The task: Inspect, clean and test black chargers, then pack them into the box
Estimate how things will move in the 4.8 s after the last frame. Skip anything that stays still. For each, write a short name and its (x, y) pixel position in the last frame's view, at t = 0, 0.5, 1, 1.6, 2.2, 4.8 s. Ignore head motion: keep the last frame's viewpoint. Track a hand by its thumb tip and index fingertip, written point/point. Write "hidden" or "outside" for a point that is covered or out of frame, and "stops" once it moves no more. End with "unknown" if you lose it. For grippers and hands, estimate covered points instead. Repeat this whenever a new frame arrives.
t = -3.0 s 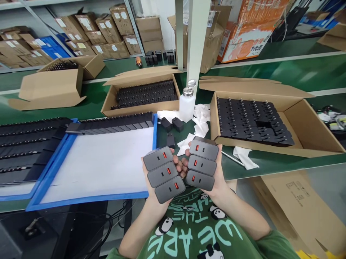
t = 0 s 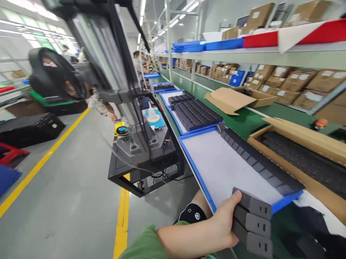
bunch of three black chargers: (252, 223) (228, 210) (237, 214) (254, 230) (260, 237) outside
left hand: (239, 191)/(252, 208) (223, 178)/(242, 192) (236, 183)/(254, 198) (256, 195)/(268, 210) (261, 201)/(269, 212) (296, 131)/(290, 128)

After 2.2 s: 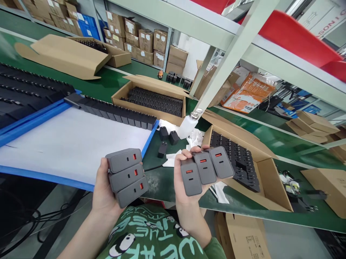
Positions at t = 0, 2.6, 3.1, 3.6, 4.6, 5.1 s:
bunch of three black chargers: (128, 177) (167, 179) stops
bunch of three black chargers: (206, 169) hidden hidden (182, 189) (225, 205) (306, 198)
single black charger: hidden (123, 79) (126, 86) (160, 120) (175, 137) (169, 158)
left hand: (106, 156)/(129, 154) (129, 79)/(128, 79) (135, 81)/(135, 79) (146, 130)/(163, 105) (193, 117)/(181, 116) unknown

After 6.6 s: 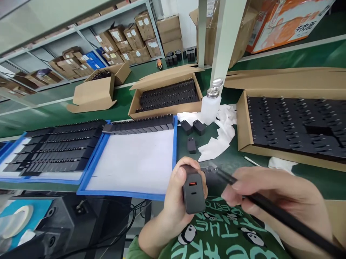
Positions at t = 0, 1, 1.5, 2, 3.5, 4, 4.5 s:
bunch of three black chargers: (211, 175) (211, 175) (211, 175) (211, 175) (211, 175) (209, 176) (204, 177)
single black charger: (194, 191) hidden hidden (194, 198) hidden hidden hidden
black tweezers: (270, 208) (222, 181) (205, 171) (322, 167) (239, 165) stops

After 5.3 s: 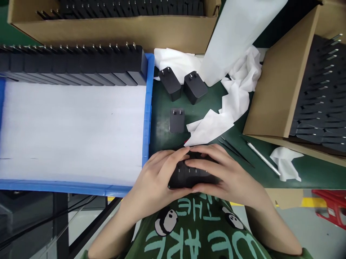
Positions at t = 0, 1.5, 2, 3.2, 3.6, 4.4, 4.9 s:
bunch of three black chargers: (190, 173) (187, 176) (188, 176) hidden outside (165, 227) hidden
left hand: (193, 185)/(189, 150) (194, 186)/(190, 151) (193, 186)/(190, 153) (90, 179)/(169, 165) (98, 159)/(166, 170) (120, 146)/(177, 156) (100, 166)/(174, 172)
right hand: (194, 188)/(188, 164) (194, 188)/(189, 167) (194, 187)/(189, 161) (261, 171)/(264, 163) (244, 184)/(265, 165) unknown

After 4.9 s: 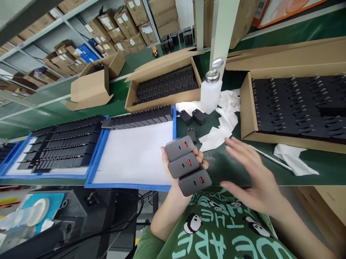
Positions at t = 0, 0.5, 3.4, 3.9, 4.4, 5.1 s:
bunch of three black chargers: (187, 165) (189, 172) outside hidden hidden hidden
left hand: (163, 143)/(190, 145) (160, 150)/(188, 143) (280, 151)/(284, 128) (130, 183)/(130, 176) (147, 120)/(144, 110) (163, 132)/(152, 116)
right hand: (222, 178)/(226, 149) (210, 181)/(208, 161) outside unknown

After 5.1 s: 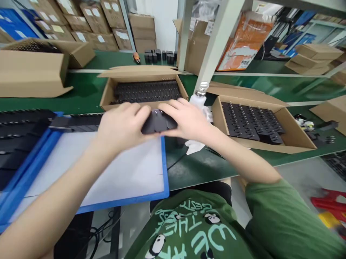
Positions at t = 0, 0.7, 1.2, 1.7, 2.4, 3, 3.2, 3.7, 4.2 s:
black tweezers: (218, 155) (218, 155) (218, 155) (236, 162) (220, 173) (220, 173) (221, 174) (220, 173) (245, 173)
row of six black chargers: (157, 121) (212, 164) (212, 161) (212, 161) (211, 161) (210, 161) (210, 162) (210, 161) (210, 156)
left hand: (162, 132)/(148, 116) (206, 188)/(192, 154) (204, 178)/(199, 155) (208, 175)/(203, 159) (206, 174)/(203, 160) (207, 175)/(202, 160) (207, 175)/(202, 160) (206, 175)/(202, 160) (203, 174)/(195, 154)
right hand: (161, 134)/(160, 110) (240, 157)/(238, 140) (222, 156)/(218, 150) (237, 164)/(234, 153) (234, 173)/(224, 166) (234, 173)/(224, 166) (234, 174)/(224, 166) (234, 174)/(224, 166) (242, 170)/(238, 162)

